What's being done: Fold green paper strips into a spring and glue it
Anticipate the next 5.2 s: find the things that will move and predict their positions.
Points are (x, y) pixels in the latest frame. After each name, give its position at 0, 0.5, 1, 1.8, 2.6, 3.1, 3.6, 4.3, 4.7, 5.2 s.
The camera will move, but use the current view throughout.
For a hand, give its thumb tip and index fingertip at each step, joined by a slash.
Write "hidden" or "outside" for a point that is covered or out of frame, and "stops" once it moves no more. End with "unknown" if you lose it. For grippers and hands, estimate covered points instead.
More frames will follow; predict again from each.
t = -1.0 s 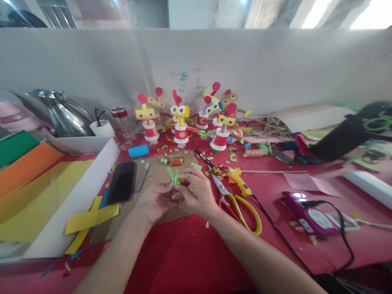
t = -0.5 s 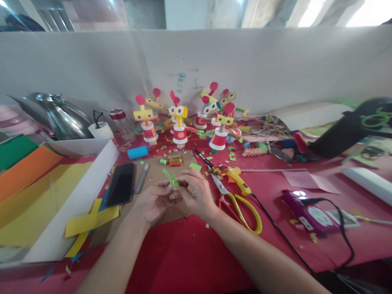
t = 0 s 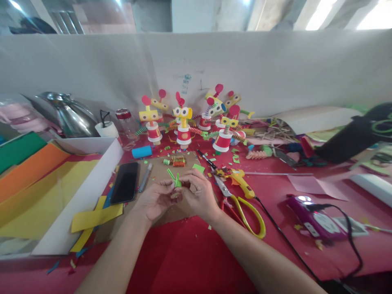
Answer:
green folded paper strips: (178, 182) (176, 182) (175, 178) (177, 180) (179, 178) (183, 174) (183, 176) (175, 179) (177, 177) (178, 175)
left hand: (176, 185)/(175, 186) (177, 186)/(175, 185) (181, 180)/(178, 178) (175, 184)/(180, 183) (176, 184)/(179, 180) (184, 180)/(183, 173) (179, 178)/(180, 174) (176, 177)/(176, 174) (177, 178)/(176, 175) (178, 178)/(179, 172)
right hand: (178, 186)/(177, 184) (176, 187)/(177, 187) (179, 181)/(181, 173) (176, 184)/(176, 186) (176, 182)/(180, 183) (184, 175)/(187, 178) (182, 178)/(184, 180) (184, 181)/(179, 174) (181, 180)/(177, 180) (183, 177)/(180, 177)

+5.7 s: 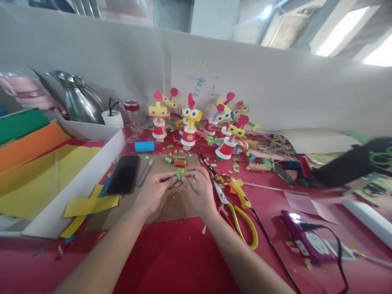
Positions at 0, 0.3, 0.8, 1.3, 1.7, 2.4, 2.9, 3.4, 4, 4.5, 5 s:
green folded paper strips: (179, 174) (183, 175) (181, 178) (182, 176) (181, 178) (174, 188) (169, 180) (177, 188) (180, 187) (169, 176) (173, 179)
left hand: (183, 178)/(184, 173) (185, 180)/(186, 173) (180, 182)/(186, 176) (182, 178)/(182, 173) (179, 176)/(180, 174) (176, 180)/(178, 183) (171, 172)/(170, 179) (182, 179)/(181, 180) (184, 176)/(182, 179) (172, 170)/(171, 176) (175, 173)/(175, 175)
right hand: (185, 178)/(184, 178) (184, 179)/(186, 173) (180, 184)/(177, 185) (181, 179)/(179, 183) (178, 181)/(179, 184) (178, 181)/(177, 182) (188, 176)/(188, 175) (180, 180)/(178, 179) (182, 179)/(181, 178) (190, 177)/(189, 175) (182, 181)/(177, 180)

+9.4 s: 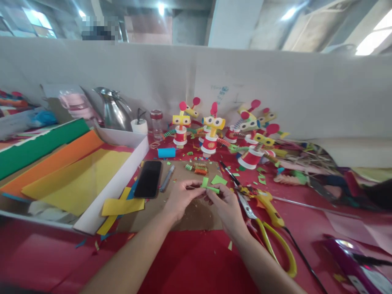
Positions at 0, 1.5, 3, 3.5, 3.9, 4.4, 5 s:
left hand: (209, 189)/(207, 185) (213, 190)/(210, 182) (209, 186)/(208, 184) (215, 193)/(214, 183) (214, 191)/(215, 183) (211, 189)/(212, 185) (203, 185)/(200, 181)
right hand: (207, 190)/(207, 191) (210, 190)/(210, 185) (210, 188)/(208, 187) (213, 188)/(213, 187) (212, 188)/(211, 186) (210, 189)/(209, 188) (209, 192)/(205, 183)

